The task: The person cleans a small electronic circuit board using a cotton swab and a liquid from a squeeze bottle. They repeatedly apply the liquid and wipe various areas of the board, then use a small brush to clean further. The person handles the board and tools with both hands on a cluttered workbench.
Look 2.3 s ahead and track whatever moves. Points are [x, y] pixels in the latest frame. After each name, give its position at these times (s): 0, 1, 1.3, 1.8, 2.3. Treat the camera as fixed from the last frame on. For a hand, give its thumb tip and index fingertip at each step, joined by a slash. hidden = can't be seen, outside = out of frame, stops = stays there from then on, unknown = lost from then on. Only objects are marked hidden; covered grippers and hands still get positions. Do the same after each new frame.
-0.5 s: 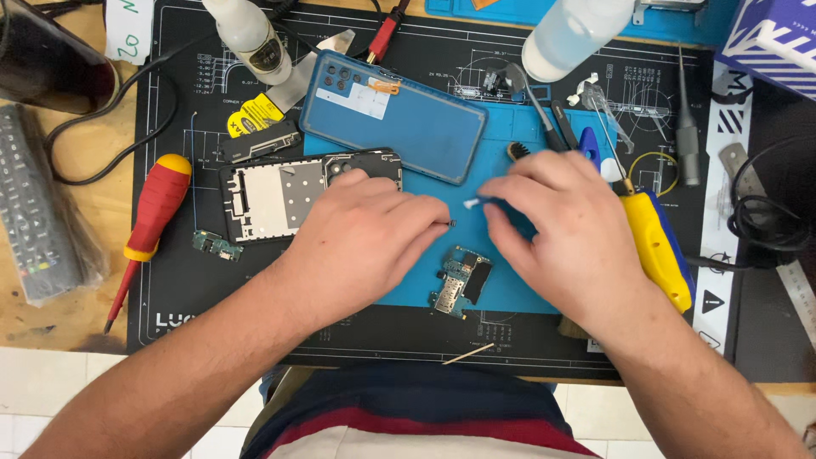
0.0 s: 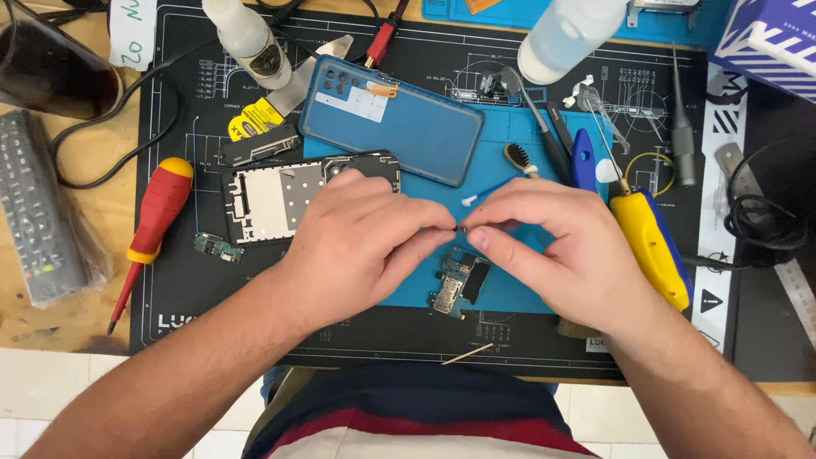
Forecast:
tiny black electronic component: [460, 228] [462, 245] [468, 240] [476, 232] [460, 248]
left hand: [451, 232]/[446, 228] [452, 240]/[443, 250] [452, 236]/[445, 248] [453, 272]/[449, 243] [458, 311]/[435, 238]
right hand: [471, 234]/[463, 228] [462, 258]/[464, 250] [463, 252]/[468, 246] [481, 237]/[486, 235] [464, 249]/[469, 250]

